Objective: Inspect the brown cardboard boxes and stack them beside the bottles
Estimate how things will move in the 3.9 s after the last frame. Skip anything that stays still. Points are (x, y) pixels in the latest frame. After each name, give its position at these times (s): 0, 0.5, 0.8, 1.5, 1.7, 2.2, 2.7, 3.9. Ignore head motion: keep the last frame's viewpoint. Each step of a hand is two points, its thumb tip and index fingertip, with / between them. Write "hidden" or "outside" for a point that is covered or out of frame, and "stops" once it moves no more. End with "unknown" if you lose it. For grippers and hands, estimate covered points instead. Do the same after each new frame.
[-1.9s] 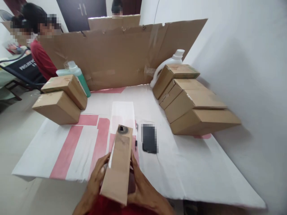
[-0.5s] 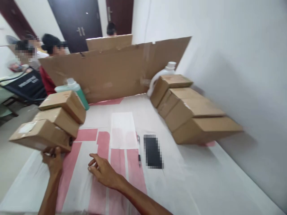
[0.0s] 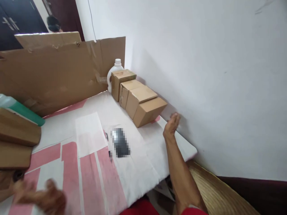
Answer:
flat cardboard box with printed text: (150, 112) (146, 115) (106, 123) (86, 140) (86, 148) (88, 149) (85, 136) (101, 187)

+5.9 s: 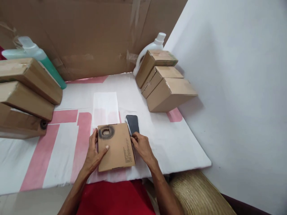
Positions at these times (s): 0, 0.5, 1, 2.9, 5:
flat cardboard box with printed text: (115, 147) (119, 147) (118, 147) (119, 134) outside
black smartphone: (133, 125) (133, 127) (132, 124) (112, 135) (133, 125)
right hand: (131, 137)/(130, 140) (134, 134)/(134, 133) (130, 131)/(133, 130) (120, 130)/(106, 137) (33, 178)/(43, 153)

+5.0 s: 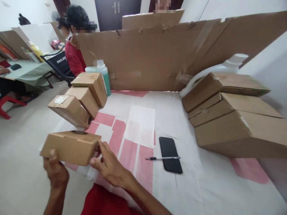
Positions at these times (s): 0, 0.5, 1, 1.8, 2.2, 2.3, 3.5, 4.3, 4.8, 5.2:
flat cardboard box with printed text: (72, 148) (68, 136) (65, 126) stops
thick cardboard box with blackened corner hole: (240, 134) (240, 134) (240, 134) (209, 129) (211, 130) (214, 131) (145, 130) (146, 131) (131, 125) (129, 127)
black smartphone: (170, 155) (170, 155) (170, 155) (170, 155) (170, 155) (168, 149) (183, 160) stops
pen with black grip: (163, 158) (163, 158) (163, 158) (163, 158) (163, 158) (159, 158) hidden hidden (168, 167) (168, 167)

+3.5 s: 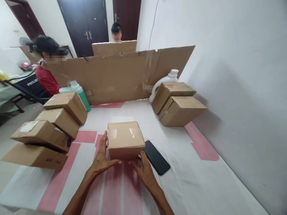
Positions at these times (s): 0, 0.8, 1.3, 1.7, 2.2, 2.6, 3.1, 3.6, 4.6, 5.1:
thick cardboard box with blackened corner hole: (126, 139) (126, 140) (112, 138) (110, 140) (104, 142) (109, 132) (108, 145) (124, 197) (122, 186) (125, 192)
pen with black grip: hidden hidden (144, 170) (144, 170) (144, 170) (144, 170) (144, 170) (145, 166) (145, 162) (167, 150)
left hand: (120, 160)/(106, 133) (118, 175)/(111, 155) (103, 160)/(97, 147) (101, 165)/(98, 153) (80, 154)/(84, 141) (93, 150)/(92, 135) (92, 142)/(94, 135) (114, 174)/(115, 157) (109, 180)/(103, 148) (113, 188)/(107, 152)
right hand: (130, 160)/(135, 145) (141, 145)/(133, 142) (129, 155)/(126, 144) (124, 163)/(125, 147) (109, 170)/(115, 145) (114, 144)/(123, 127) (119, 154)/(124, 138) (123, 170)/(130, 153) (148, 173)/(149, 178) (150, 162)/(146, 163)

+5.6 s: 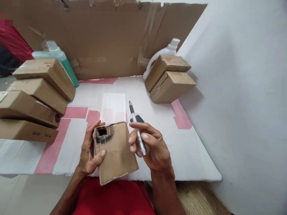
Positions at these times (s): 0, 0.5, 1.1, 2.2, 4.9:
thick cardboard box with blackened corner hole: (116, 152) (109, 148) (107, 143) (111, 147) (105, 158)
black smartphone: (139, 121) (139, 121) (139, 121) (139, 121) (131, 150)
pen with black grip: (137, 128) (139, 148) (132, 117) (142, 124) hidden
left hand: (106, 149)/(99, 122) (91, 135)/(102, 120) (105, 116)/(105, 109) (102, 141)/(97, 120) (104, 148)/(99, 127)
right hand: (141, 133)/(132, 121) (145, 145)/(143, 156) (118, 115)/(114, 111) (136, 129)/(138, 131) (147, 142)/(119, 148)

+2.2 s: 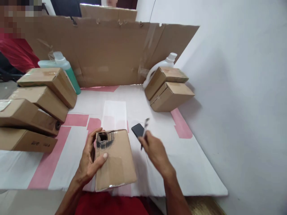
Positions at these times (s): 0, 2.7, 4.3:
thick cardboard box with blackened corner hole: (115, 160) (109, 172) outside
black smartphone: (139, 132) (137, 165) (150, 144)
pen with black grip: (144, 134) hidden (134, 154)
left hand: (106, 153)/(100, 130) (108, 162)/(103, 138) outside
right hand: (138, 139)/(141, 142) (154, 157)/(125, 163) (50, 191)/outside

